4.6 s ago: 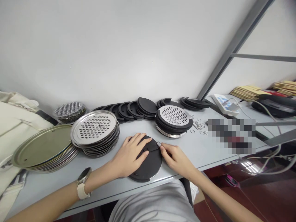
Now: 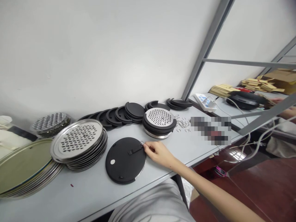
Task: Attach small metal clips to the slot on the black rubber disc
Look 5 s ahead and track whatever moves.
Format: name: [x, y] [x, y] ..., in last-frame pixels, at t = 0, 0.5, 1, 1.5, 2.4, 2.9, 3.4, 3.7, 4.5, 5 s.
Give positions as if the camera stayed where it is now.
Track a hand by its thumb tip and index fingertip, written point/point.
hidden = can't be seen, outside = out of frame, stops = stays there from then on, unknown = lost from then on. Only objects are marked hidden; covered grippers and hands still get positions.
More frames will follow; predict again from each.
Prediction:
right hand: [145, 146]/[152, 153] [144, 147]/[152, 153] [144, 147]/[151, 154] [144, 147]/[150, 155] [143, 145]/[151, 153] [143, 144]/[148, 154] stops

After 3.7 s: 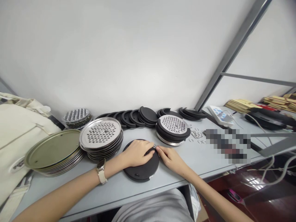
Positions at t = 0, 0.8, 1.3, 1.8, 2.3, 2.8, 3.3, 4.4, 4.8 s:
left hand: [153, 152]/[151, 151] [154, 151]/[156, 149] [154, 150]/[154, 151] [153, 151]/[156, 145] [154, 152]/[157, 149] stops
right hand: [156, 148]/[160, 158] [156, 148]/[158, 158] [157, 149]/[159, 158] [157, 148]/[158, 156] [157, 148]/[160, 158] [157, 147]/[160, 158] [157, 147]/[163, 158] [159, 146]/[162, 152] [157, 148]/[162, 155]

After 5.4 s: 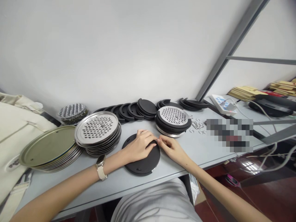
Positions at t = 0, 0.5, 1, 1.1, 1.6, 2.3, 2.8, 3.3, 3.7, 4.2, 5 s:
left hand: [155, 144]/[159, 142] [155, 144]/[157, 143] [155, 145]/[157, 144] [155, 145]/[157, 144] [154, 144]/[156, 143] [154, 144]/[157, 143] [155, 144]/[158, 143] [159, 147]/[158, 138] [157, 145]/[158, 141] [155, 141]/[155, 143] [150, 138]/[154, 137]

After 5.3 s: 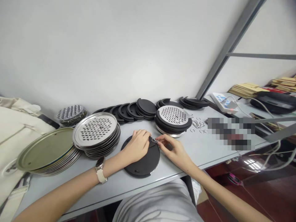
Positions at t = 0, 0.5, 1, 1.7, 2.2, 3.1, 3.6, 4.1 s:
left hand: [148, 139]/[151, 140] [148, 140]/[151, 141] [147, 139]/[151, 141] [148, 140]/[151, 141] [147, 140]/[151, 141] [147, 135]/[146, 136] stops
right hand: [159, 142]/[157, 142] [160, 144]/[156, 140] [161, 143]/[154, 140] [159, 143]/[157, 141] [156, 141]/[156, 141] [158, 139]/[158, 141] [159, 139]/[157, 137] [157, 140]/[162, 146]

